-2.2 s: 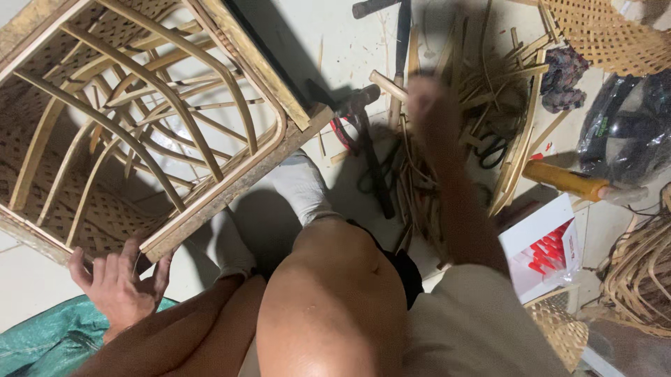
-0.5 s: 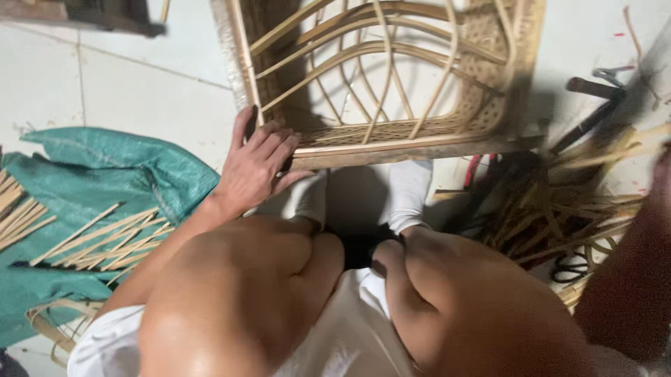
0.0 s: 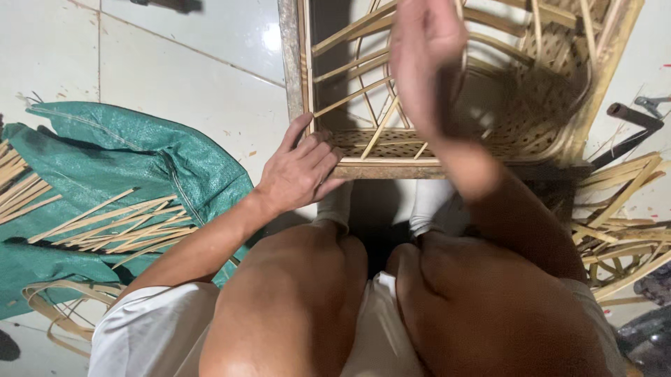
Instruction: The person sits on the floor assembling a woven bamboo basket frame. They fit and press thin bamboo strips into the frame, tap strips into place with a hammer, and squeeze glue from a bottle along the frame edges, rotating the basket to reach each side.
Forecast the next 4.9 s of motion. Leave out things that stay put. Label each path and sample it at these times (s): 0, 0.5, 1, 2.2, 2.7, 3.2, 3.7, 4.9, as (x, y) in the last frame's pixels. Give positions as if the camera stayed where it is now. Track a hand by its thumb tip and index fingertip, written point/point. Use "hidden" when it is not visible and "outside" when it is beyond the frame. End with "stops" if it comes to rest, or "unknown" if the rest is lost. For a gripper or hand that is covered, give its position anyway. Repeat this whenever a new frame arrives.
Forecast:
woven bamboo basket in wooden frame: (451, 68) (449, 61) (435, 80) (405, 77) (394, 75) (403, 62) (416, 58) (450, 52)
ball-peen hammer: hidden hidden hidden (610, 245) (545, 220) outside outside (592, 111)
short bamboo strip: (459, 16) outside outside hidden hidden hidden hidden hidden
left hand: (343, 177)/(337, 153) (355, 140)/(349, 105) outside (315, 173)/(361, 167) (321, 173)/(350, 160) (289, 133)/(277, 98) (294, 130)/(281, 99) (345, 175)/(323, 133)
right hand: outside/(397, 22) outside (382, 16)/outside (528, 281)/(538, 258) (530, 228)/(537, 215) (670, 86)/outside outside (591, 153)/(590, 146)

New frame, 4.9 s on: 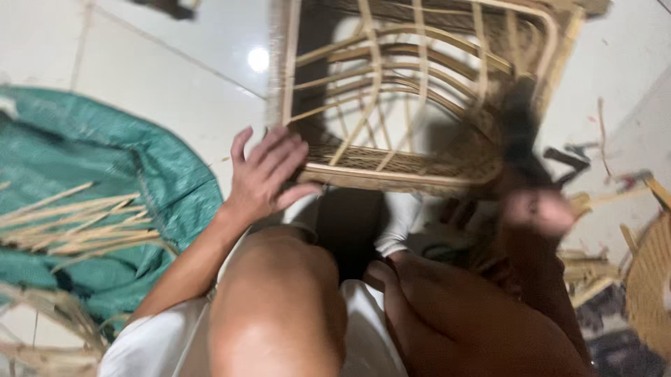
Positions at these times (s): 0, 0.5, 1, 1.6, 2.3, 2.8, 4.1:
woven bamboo basket in wooden frame: (414, 89) (365, 86) (352, 94) (398, 88) (386, 68) (386, 67) (384, 85)
ball-peen hammer: (521, 147) (538, 168) (535, 145) stops
glue bottle with red nozzle: hidden hidden hidden outside outside outside (474, 19)
left hand: (317, 187)/(301, 146) (293, 186)/(291, 156) (281, 181)/(271, 152) (300, 177)/(291, 134) outside outside outside
right hand: (525, 183)/(524, 177) (514, 170)/(519, 166) (581, 34)/(600, 27) outside outside outside (459, 35)/(491, 15)

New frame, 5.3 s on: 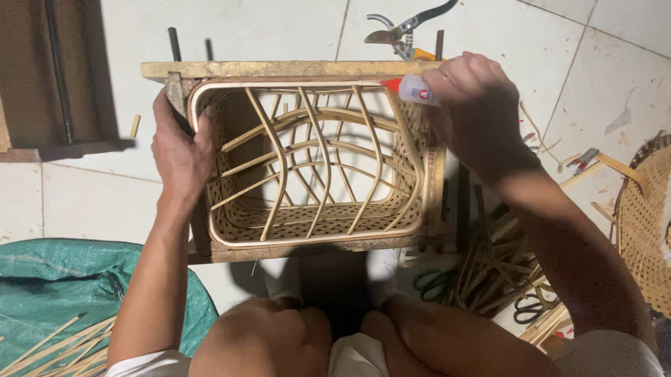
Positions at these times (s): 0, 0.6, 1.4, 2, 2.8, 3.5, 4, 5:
woven bamboo basket in wooden frame: (312, 162) (310, 164) (300, 160) (296, 157) (294, 156) (296, 156) (301, 159) (314, 176)
glue bottle with red nozzle: (415, 90) (439, 93) (446, 178) (441, 165) (436, 196) (438, 228) (431, 257) (437, 250)
left hand: (205, 114)/(169, 86) (201, 115)/(171, 90) (204, 113)/(172, 89) (255, 262)/(250, 238) (270, 257)/(251, 233) (270, 259)/(246, 234) (270, 257)/(244, 233) (254, 256)/(262, 241)
right hand: (419, 100)/(430, 83) (443, 107)/(457, 90) (453, 186)/(441, 183) (450, 165)/(437, 176) (441, 199)/(434, 212) (442, 230)/(437, 241) (435, 258)/(428, 265) (446, 261)/(448, 245)

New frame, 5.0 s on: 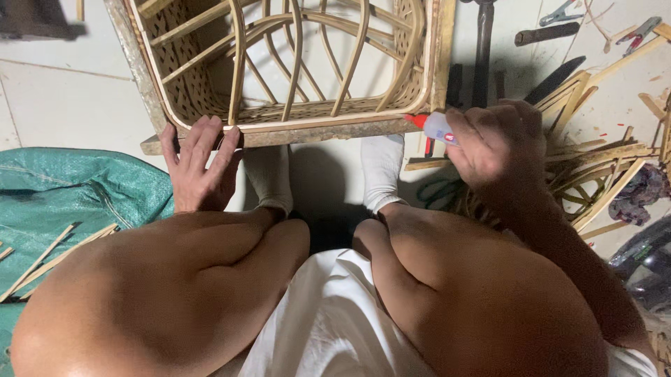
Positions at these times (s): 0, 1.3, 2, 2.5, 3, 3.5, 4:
woven bamboo basket in wooden frame: (288, 47) (301, 27) (311, 5) (302, 2) outside outside outside
glue bottle with red nozzle: (438, 127) (358, 130) (310, 128) (278, 129) (247, 128) (273, 78) (108, 3)
left hand: (228, 151)/(232, 130) (195, 124)/(162, 93) (198, 122)/(171, 91) (196, 120)/(170, 91) (169, 103)/(166, 87) (165, 102)/(162, 85) (166, 101)/(161, 84)
right hand: (449, 141)/(451, 116) (363, 146)/(358, 115) (316, 143)/(310, 117) (294, 149)/(281, 115) (262, 149)/(247, 113) (286, 107)/(272, 75) outside

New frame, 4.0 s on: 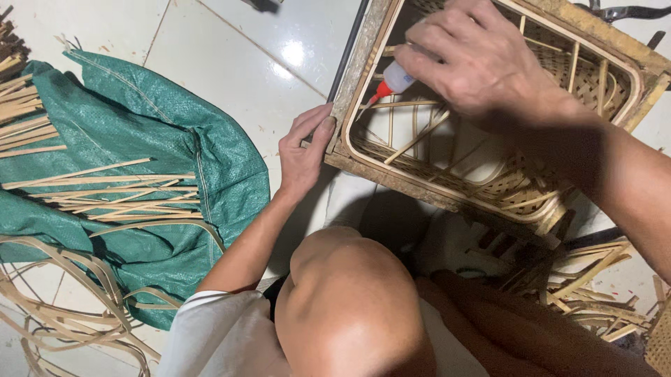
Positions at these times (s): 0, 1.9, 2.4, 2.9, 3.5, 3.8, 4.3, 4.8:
woven bamboo basket in wooden frame: (493, 105) (476, 104) (479, 106) (474, 104) (483, 104) (482, 106) (472, 106) (467, 109)
glue bottle with red nozzle: (398, 75) hidden hidden outside (518, 16) (513, 8) (572, 24) (546, 40)
left hand: (330, 125)/(329, 108) (325, 129)/(326, 113) (325, 130)/(326, 115) (323, 132)/(326, 115) (323, 130)/(325, 117) (322, 131)/(324, 118) (320, 131)/(321, 119) (316, 132)/(318, 120)

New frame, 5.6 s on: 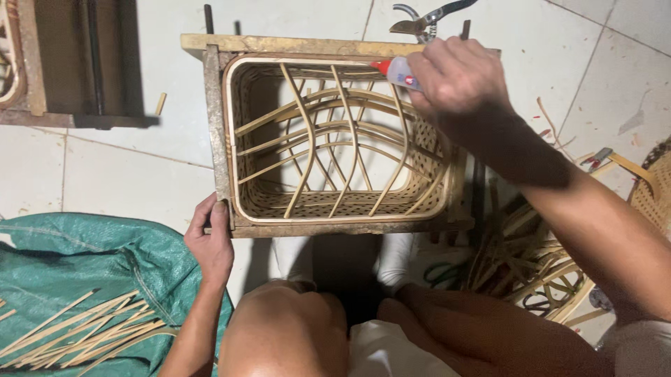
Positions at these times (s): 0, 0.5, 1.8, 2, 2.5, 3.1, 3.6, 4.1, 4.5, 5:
woven bamboo basket in wooden frame: (338, 138) (331, 143) (320, 143) (315, 141) (314, 138) (314, 136) (314, 135) (314, 140) (322, 141) (332, 151)
glue bottle with red nozzle: (402, 72) (454, 71) (513, 116) (472, 158) (467, 149) (461, 185) (461, 197) (458, 242) (462, 243) (463, 235)
left hand: (220, 205)/(219, 194) (217, 207)/(217, 197) (206, 210)/(206, 195) (206, 209)/(207, 193) (204, 208)/(208, 192) (206, 208)/(209, 191) (206, 207)/(210, 190) (207, 207)/(212, 190) (204, 202)/(212, 195) (246, 224)/(202, 205)
right hand: (416, 78)/(420, 64) (459, 80)/(468, 58) (497, 127)/(506, 121) (481, 159)/(468, 165) (477, 150)/(460, 156) (472, 190)/(457, 195) (470, 199)/(457, 206) (467, 244)/(454, 247) (463, 247)/(458, 242) (468, 245)/(472, 226)

